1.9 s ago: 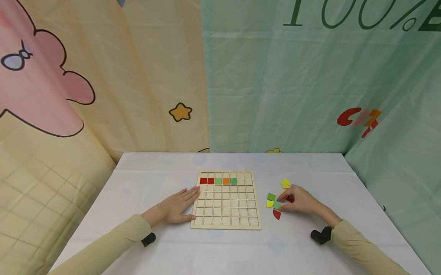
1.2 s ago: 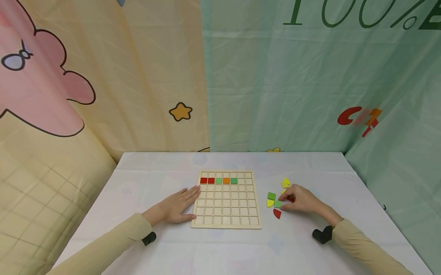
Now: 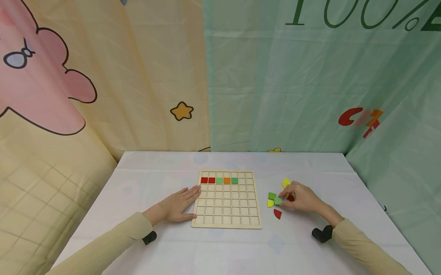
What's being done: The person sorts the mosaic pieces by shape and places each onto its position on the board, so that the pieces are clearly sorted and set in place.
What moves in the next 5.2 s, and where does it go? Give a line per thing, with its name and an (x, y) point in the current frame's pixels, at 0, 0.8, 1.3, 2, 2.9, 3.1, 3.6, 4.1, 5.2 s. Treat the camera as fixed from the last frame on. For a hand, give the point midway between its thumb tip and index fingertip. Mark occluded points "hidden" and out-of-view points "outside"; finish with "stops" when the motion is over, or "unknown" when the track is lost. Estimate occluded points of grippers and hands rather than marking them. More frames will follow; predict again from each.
light green square tile: (278, 201) (266, 194) (259, 188) (249, 183) (241, 181) stops
right hand: (280, 204) (267, 197) (260, 190) (250, 185) (241, 183) (241, 182) (242, 182) (242, 182) (257, 184)

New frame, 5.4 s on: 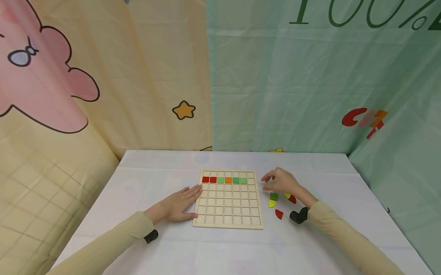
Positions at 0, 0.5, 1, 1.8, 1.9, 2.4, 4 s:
right hand: (261, 186) (270, 192) (276, 198) (276, 199) (276, 199) (274, 198) (269, 193)

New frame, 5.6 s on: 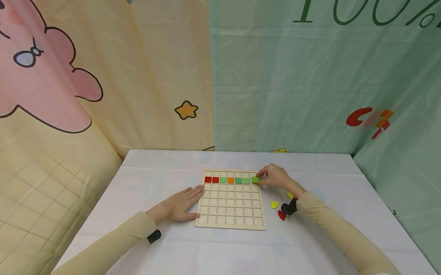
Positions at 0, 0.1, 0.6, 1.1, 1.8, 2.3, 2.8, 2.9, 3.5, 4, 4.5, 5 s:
right hand: (256, 182) (255, 182) (254, 182) (254, 183) (262, 184) (272, 186) (277, 195) (277, 198) (274, 205) stops

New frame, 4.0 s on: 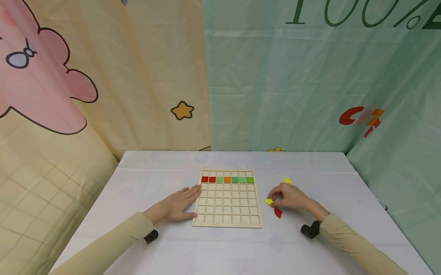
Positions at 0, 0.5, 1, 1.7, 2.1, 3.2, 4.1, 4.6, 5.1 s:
yellow quarter-circle tile: (269, 202) (269, 201) (269, 201) (264, 194) (257, 190) (230, 186) (215, 185) (208, 185) (205, 185)
right hand: (269, 205) (271, 204) (271, 203) (267, 197) (258, 194) (231, 189) (216, 188) (209, 187) (206, 187)

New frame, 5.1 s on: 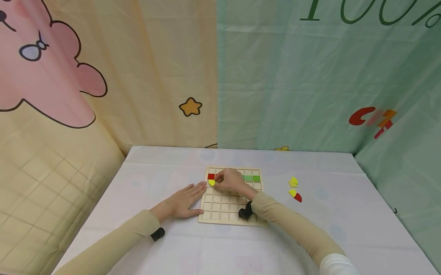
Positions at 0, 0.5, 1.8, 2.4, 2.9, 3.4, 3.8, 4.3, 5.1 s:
right hand: (212, 185) (211, 185) (210, 185) (211, 184) (212, 183) (222, 175) (237, 172) (252, 174) (272, 188)

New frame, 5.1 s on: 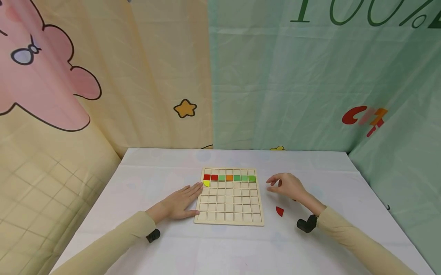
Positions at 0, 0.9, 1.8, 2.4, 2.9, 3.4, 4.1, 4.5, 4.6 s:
red quarter-circle tile: (280, 211) (280, 211) (279, 209) (278, 209) (274, 200) (266, 194) (252, 188) (242, 188) (240, 188)
right hand: (267, 188) (280, 209) (282, 213) (281, 212) (278, 203) (269, 198) (253, 192) (243, 191) (241, 191)

